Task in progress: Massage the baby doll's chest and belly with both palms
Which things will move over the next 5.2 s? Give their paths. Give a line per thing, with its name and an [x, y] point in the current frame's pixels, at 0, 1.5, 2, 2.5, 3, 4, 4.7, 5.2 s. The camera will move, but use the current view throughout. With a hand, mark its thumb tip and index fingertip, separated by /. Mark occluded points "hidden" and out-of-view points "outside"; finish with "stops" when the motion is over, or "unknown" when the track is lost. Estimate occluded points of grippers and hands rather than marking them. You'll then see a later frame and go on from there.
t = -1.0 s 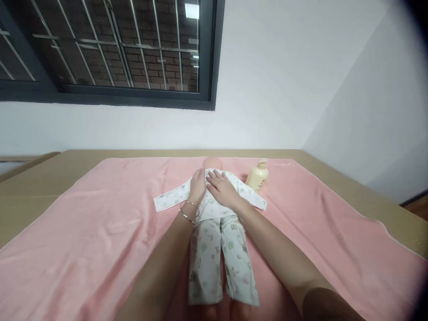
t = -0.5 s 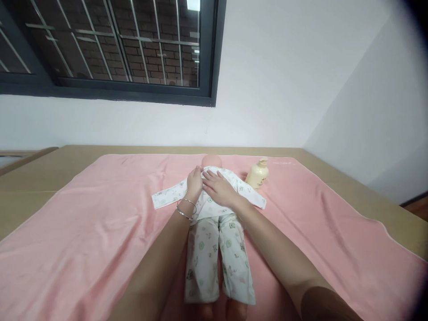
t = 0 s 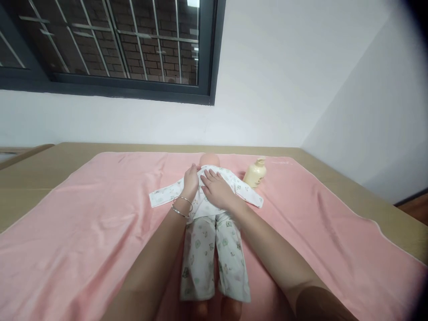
left hand: [193, 163]/[202, 168] [204, 170]/[207, 175] [210, 178]/[210, 178] [206, 180]/[204, 174] [211, 174]/[207, 170] [211, 175]/[208, 168] [212, 182]/[210, 171] [207, 174]/[204, 169]
right hand: [204, 186]/[202, 175] [216, 172]/[214, 173] [216, 179]/[214, 180] [214, 178]/[214, 172] [216, 175]/[218, 168] [215, 175]/[218, 168] [216, 178]/[215, 168] [215, 174]/[213, 168]

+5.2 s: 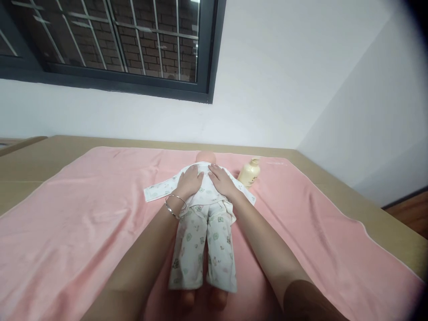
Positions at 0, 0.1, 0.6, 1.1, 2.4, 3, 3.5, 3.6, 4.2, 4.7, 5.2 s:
left hand: [202, 172]/[199, 167] [202, 173]/[198, 166] [207, 183]/[212, 168] [206, 175]/[207, 167] [201, 171]/[201, 166] [201, 171]/[201, 166] [201, 171]/[201, 166] [201, 172]/[201, 166] [204, 173]/[201, 166] [203, 174]/[198, 166] [203, 178]/[206, 174]
right hand: [209, 172]/[207, 167] [209, 173]/[208, 166] [208, 175]/[206, 167] [208, 173]/[211, 165] [210, 173]/[210, 167] [210, 173]/[210, 167] [209, 173]/[210, 167] [209, 174]/[212, 167] [211, 172]/[211, 166] [208, 174]/[207, 167] [207, 178]/[203, 176]

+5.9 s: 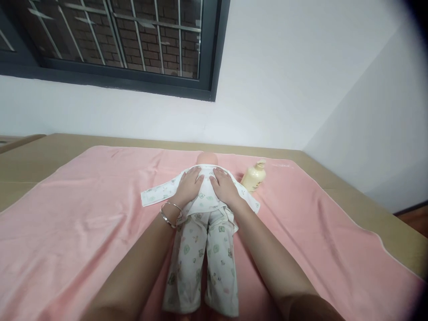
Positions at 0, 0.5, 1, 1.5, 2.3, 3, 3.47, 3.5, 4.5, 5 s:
left hand: [202, 175]/[202, 169] [202, 175]/[202, 169] [202, 175]/[202, 169] [204, 181]/[208, 182] [202, 179]/[206, 178] [203, 177]/[202, 170] unknown
right hand: [211, 177]/[213, 169] [211, 177]/[213, 169] [211, 177]/[213, 169] [208, 187]/[201, 179] [210, 187]/[207, 184] [207, 179]/[215, 169] [207, 179]/[215, 169] [207, 179]/[215, 169] [208, 179]/[215, 169] [207, 187]/[202, 182]

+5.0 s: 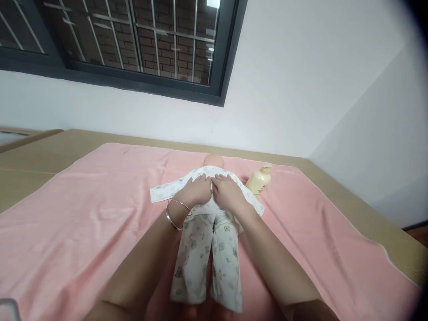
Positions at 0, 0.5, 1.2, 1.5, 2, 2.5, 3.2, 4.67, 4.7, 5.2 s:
left hand: [211, 190]/[212, 182] [210, 177]/[209, 174] [213, 178]/[214, 175] [213, 180]/[209, 172] [214, 177]/[212, 171] [215, 177]/[206, 169] [221, 178]/[216, 168] [207, 200]/[206, 202] [207, 201]/[205, 203] [209, 202]/[206, 206]
right hand: [215, 186]/[210, 181] [219, 178]/[217, 174] [216, 179]/[213, 174] [218, 179]/[221, 172] [218, 178]/[216, 171] [217, 177]/[220, 169] [222, 180]/[216, 179] [219, 198]/[218, 209] [219, 199]/[218, 210] [225, 198]/[220, 207]

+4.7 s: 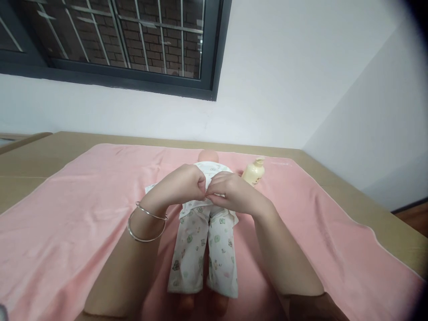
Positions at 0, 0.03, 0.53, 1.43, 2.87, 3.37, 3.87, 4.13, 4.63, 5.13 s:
left hand: [199, 195]/[197, 197] [199, 196]/[197, 198] [200, 197]/[196, 201] [222, 209]/[225, 211] [219, 207]/[221, 209] [231, 208]/[226, 215] unknown
right hand: [211, 193]/[210, 203] [211, 194]/[210, 204] [216, 193]/[212, 202] [277, 157]/[269, 160] [287, 152]/[278, 155] [276, 153]/[267, 157] [276, 154]/[266, 158] [277, 154]/[268, 157] [277, 152]/[268, 153] [264, 162]/[255, 151]

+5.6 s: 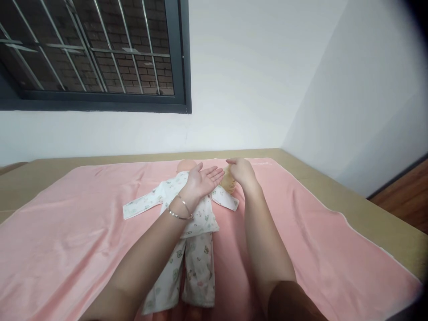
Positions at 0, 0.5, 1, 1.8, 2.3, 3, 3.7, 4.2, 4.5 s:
left hand: [204, 164]/[215, 166] [161, 156]/[189, 158] [178, 169]/[189, 152] [209, 208]/[197, 169] [187, 170]/[183, 154] [171, 175]/[178, 176] [167, 171]/[177, 176] [170, 175]/[179, 178] [172, 177]/[179, 178]
right hand: [232, 167]/[226, 160] [148, 209]/[156, 169] [165, 192]/[162, 159] [195, 183]/[188, 152] unknown

